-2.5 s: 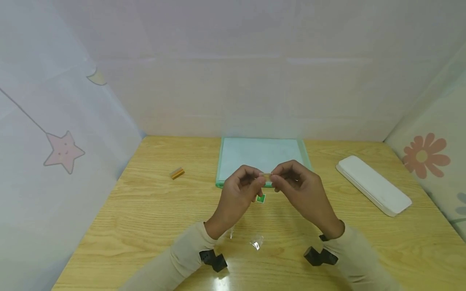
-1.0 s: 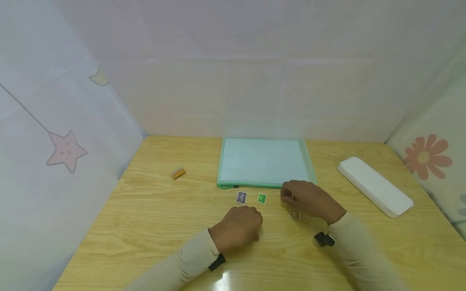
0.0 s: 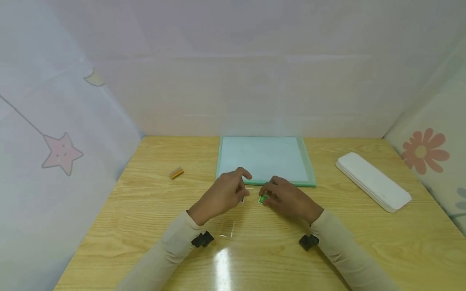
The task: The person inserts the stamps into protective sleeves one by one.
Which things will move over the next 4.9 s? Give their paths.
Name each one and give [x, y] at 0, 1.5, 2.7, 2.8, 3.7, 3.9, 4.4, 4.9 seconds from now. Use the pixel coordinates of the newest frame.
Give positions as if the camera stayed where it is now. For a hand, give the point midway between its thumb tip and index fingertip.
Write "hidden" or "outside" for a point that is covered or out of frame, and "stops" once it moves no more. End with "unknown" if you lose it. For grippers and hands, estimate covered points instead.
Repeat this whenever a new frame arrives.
green stamp: [263, 199] [262, 176] [262, 178] [262, 178] [262, 178] [260, 179] [257, 177] [259, 181]
clear plastic sleeve: [250, 194] [258, 180] [259, 179] [259, 179] [259, 179] [258, 180] [256, 177] [258, 181]
left hand: [245, 187] [250, 184] [251, 181] [251, 181] [251, 181] [251, 182] [251, 179] [254, 187]
right hand: [257, 201] [262, 178] [262, 178] [262, 178] [261, 178] [259, 179] stops

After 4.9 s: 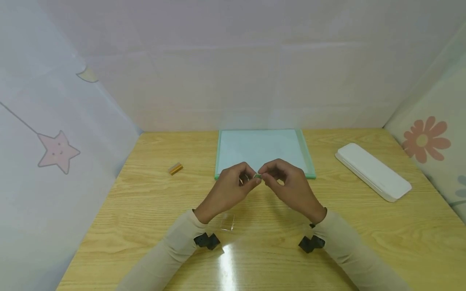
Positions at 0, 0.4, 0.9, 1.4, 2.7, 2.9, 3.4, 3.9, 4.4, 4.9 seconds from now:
green stamp: [258, 175] [261, 180] [266, 188] hidden hidden hidden hidden [265, 186] stops
dark purple stamp: [240, 190] [240, 190] [240, 190] [240, 190] [248, 199] [249, 200] [250, 190] [251, 173] [248, 176] [246, 179]
clear plastic sleeve: [257, 175] [261, 180] [266, 188] hidden hidden hidden hidden hidden hidden hidden
clear plastic sleeve: [227, 222] [227, 222] [227, 222] hidden [238, 178] [240, 178] [241, 177] [245, 178] stops
left hand: [253, 181] [243, 191] [220, 217] [218, 201] [231, 180] [231, 180] [233, 179] [237, 183] stops
right hand: [255, 176] [259, 174] [263, 179] [241, 195] [241, 200] [241, 202] [242, 189] [249, 172] [244, 175] [241, 180]

